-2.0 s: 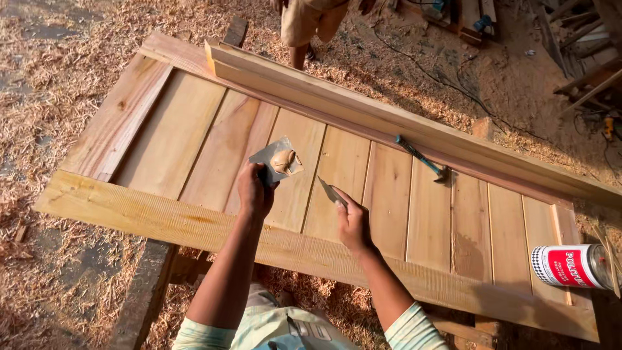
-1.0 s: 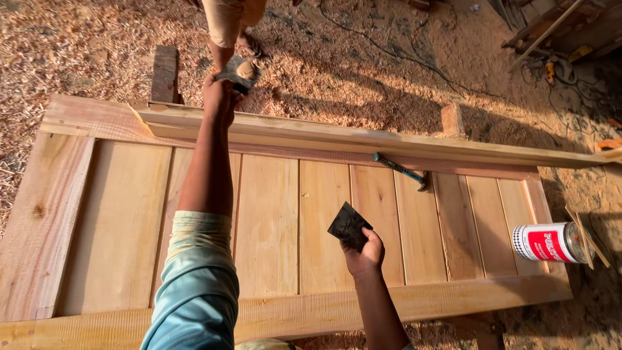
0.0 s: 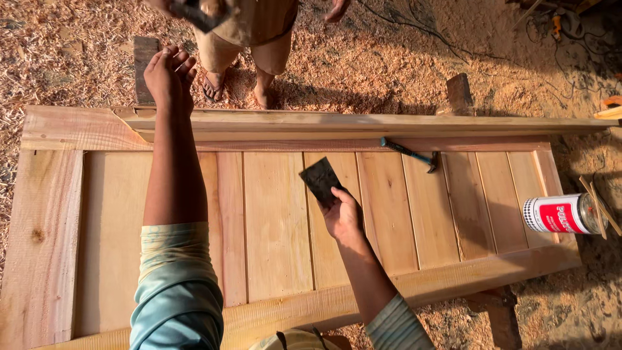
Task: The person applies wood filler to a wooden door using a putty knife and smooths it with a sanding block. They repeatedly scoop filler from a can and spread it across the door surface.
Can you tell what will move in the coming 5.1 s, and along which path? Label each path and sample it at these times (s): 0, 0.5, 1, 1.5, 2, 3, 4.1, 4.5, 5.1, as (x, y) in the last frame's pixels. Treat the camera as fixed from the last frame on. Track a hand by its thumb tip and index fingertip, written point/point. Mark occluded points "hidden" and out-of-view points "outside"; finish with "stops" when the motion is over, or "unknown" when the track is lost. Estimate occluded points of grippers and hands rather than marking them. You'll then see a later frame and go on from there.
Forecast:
dark flat scraper blade: (322, 180) (347, 113) (345, 110) hidden hidden hidden hidden hidden hidden
left hand: (169, 50)/(176, 47) (299, 271)/(302, 267) (288, 325)/(288, 317) (326, 311)/(326, 307) (340, 281)/(339, 278) (382, 304)/(374, 296) (373, 303)/(351, 278) (373, 301)/(352, 278) (376, 312)/(366, 294)
right hand: (335, 188)/(331, 185) (352, 132)/(347, 130) (329, 124)/(328, 125) (380, 257)/(379, 261) (445, 292)/(441, 293) (434, 273)/(440, 256) (424, 285)/(430, 260) (429, 284)/(433, 259) (420, 288)/(428, 267)

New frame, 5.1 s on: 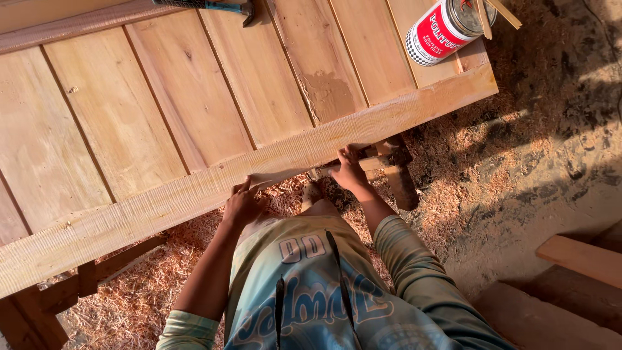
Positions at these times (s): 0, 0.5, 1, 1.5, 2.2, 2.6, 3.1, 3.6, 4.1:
left hand: (266, 199)/(260, 185) (271, 206)/(270, 187) (275, 200)/(273, 182) (272, 201)/(267, 180) (271, 205)/(268, 184) (263, 191)/(265, 171) (262, 189)/(262, 173) (264, 198)/(264, 179) (261, 196)/(262, 180)
right hand: (329, 171)/(339, 149) (310, 184)/(313, 161) (308, 180)/(316, 162) (306, 182)/(312, 167) (305, 187)/(311, 176) (293, 178)/(301, 166) (301, 184)/(305, 171) (298, 188)/(305, 175) (294, 194)/(303, 180)

